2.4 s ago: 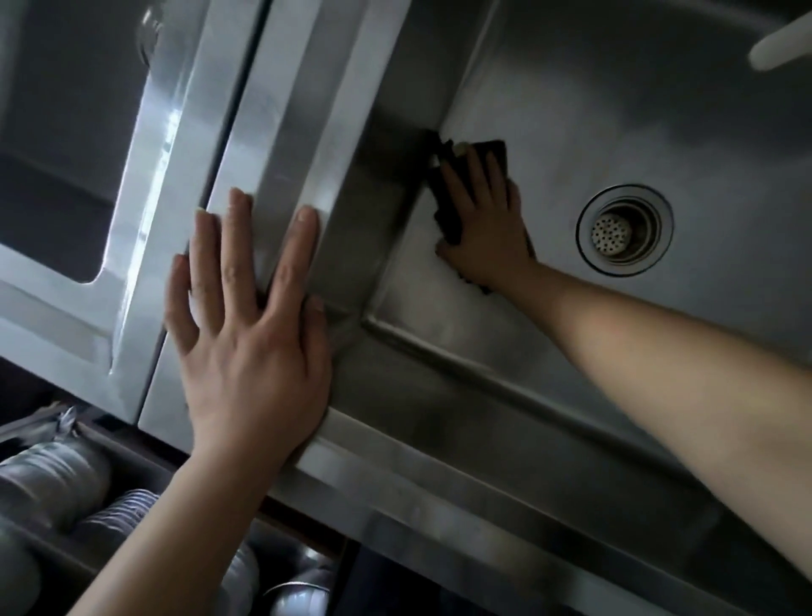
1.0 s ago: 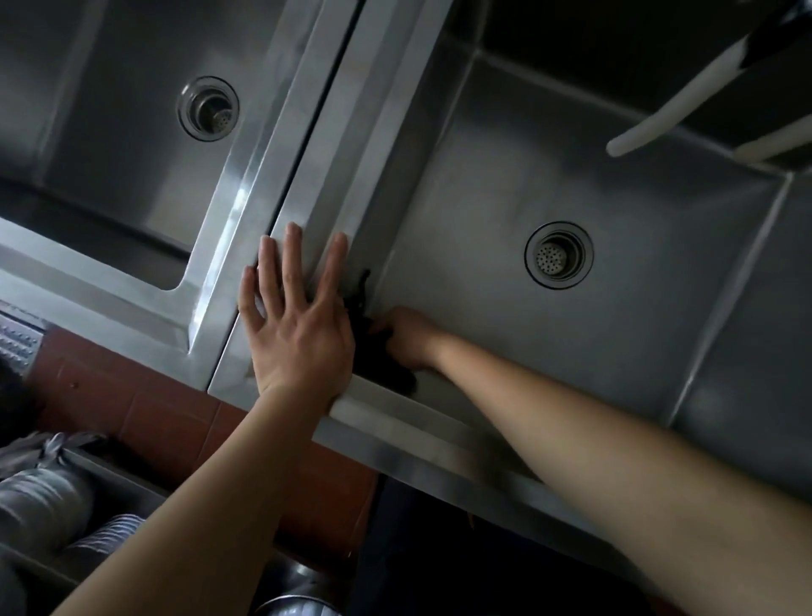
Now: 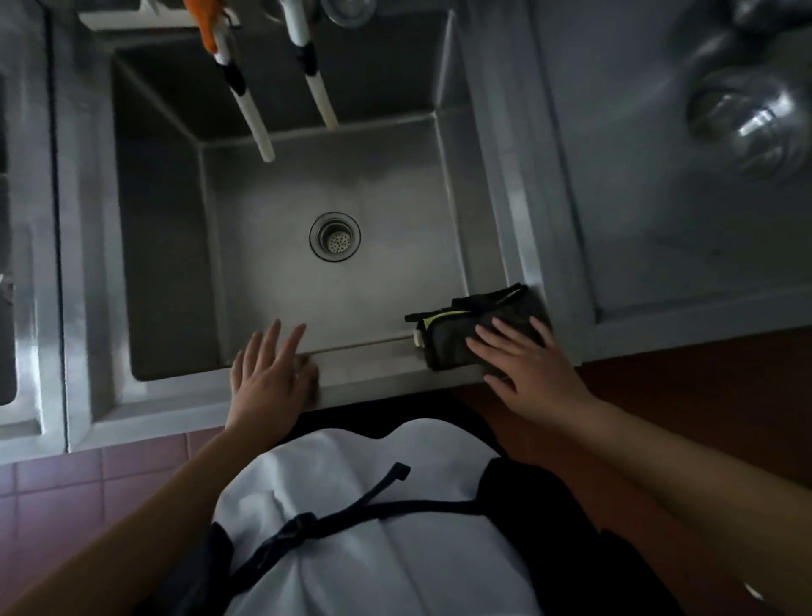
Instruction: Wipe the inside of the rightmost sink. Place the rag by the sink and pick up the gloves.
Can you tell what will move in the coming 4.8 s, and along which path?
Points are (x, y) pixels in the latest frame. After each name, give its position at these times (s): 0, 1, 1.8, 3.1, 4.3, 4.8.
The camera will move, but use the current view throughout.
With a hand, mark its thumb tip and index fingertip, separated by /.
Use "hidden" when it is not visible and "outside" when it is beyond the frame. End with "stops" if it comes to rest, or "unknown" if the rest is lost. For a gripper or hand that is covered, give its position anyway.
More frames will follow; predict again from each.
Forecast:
dark gray rag with yellow trim: (478, 328) (150, 390) (489, 344) (532, 332) stops
left hand: (308, 362)/(300, 326) (79, 502)/(38, 449) (324, 422)/(339, 366) (70, 462)/(20, 403) outside outside
right hand: (484, 371)/(467, 337) (142, 434)/(121, 401) (488, 393)/(478, 353) (193, 399)/(213, 340) outside outside

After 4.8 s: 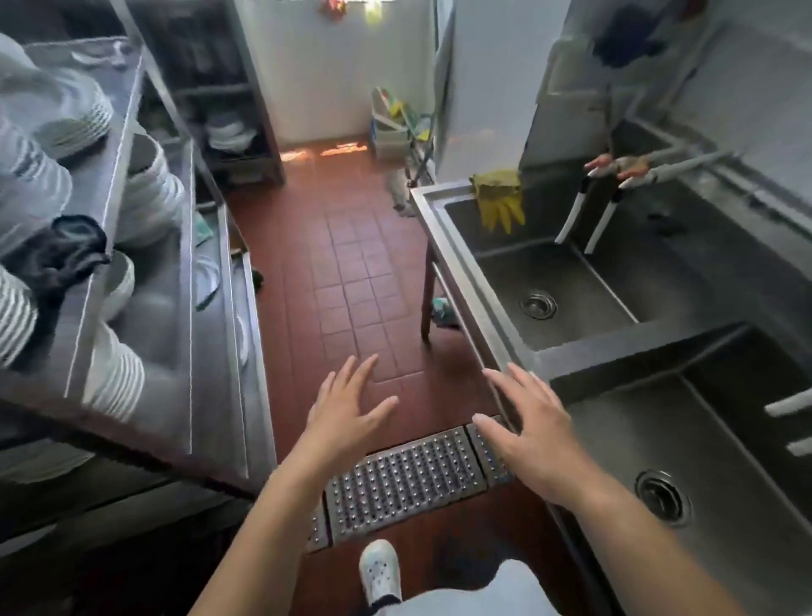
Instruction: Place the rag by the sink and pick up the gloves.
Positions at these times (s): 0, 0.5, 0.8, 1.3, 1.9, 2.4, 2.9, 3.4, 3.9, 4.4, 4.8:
yellow rubber gloves: (499, 199) (499, 199) (499, 199) (495, 197) (497, 171) (529, 244) (518, 444) outside outside hidden hidden
left hand: (395, 397)/(376, 351) (393, 259)/(387, 242) (424, 174)/(426, 171) (477, 161)/(473, 172) (481, 144)/(481, 139) (505, 205)/(549, 192) (532, 378)/(552, 397) outside unknown
right hand: (476, 416)/(483, 367) (475, 249)/(487, 242) (493, 173)/(509, 173) (501, 174)/(523, 175) (500, 149)/(503, 150) (536, 196)/(546, 200) (502, 413)/(529, 460) outside unknown

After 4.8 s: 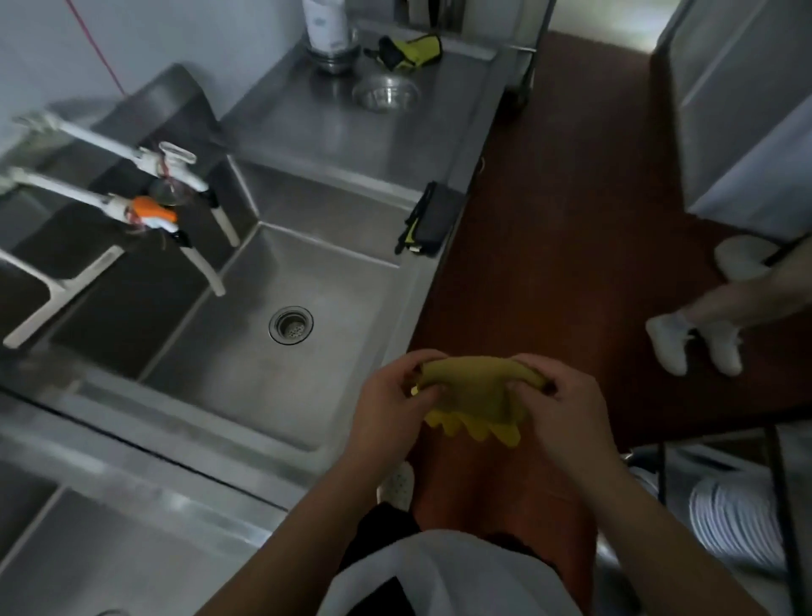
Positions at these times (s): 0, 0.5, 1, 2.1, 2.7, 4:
yellow rubber gloves: (475, 395) (444, 250) (469, 256) (413, 280) (428, 315) (406, 248)
left hand: (441, 384)/(451, 354) (427, 259)/(419, 228) (438, 263)/(426, 235) (384, 276)/(381, 246) (407, 340)/(413, 337) (394, 268)/(370, 252)
right hand: (509, 377)/(503, 353) (469, 245)/(457, 228) (462, 238)/(445, 222) (415, 253)/(406, 258) (435, 300)/(432, 309) (410, 226)/(389, 210)

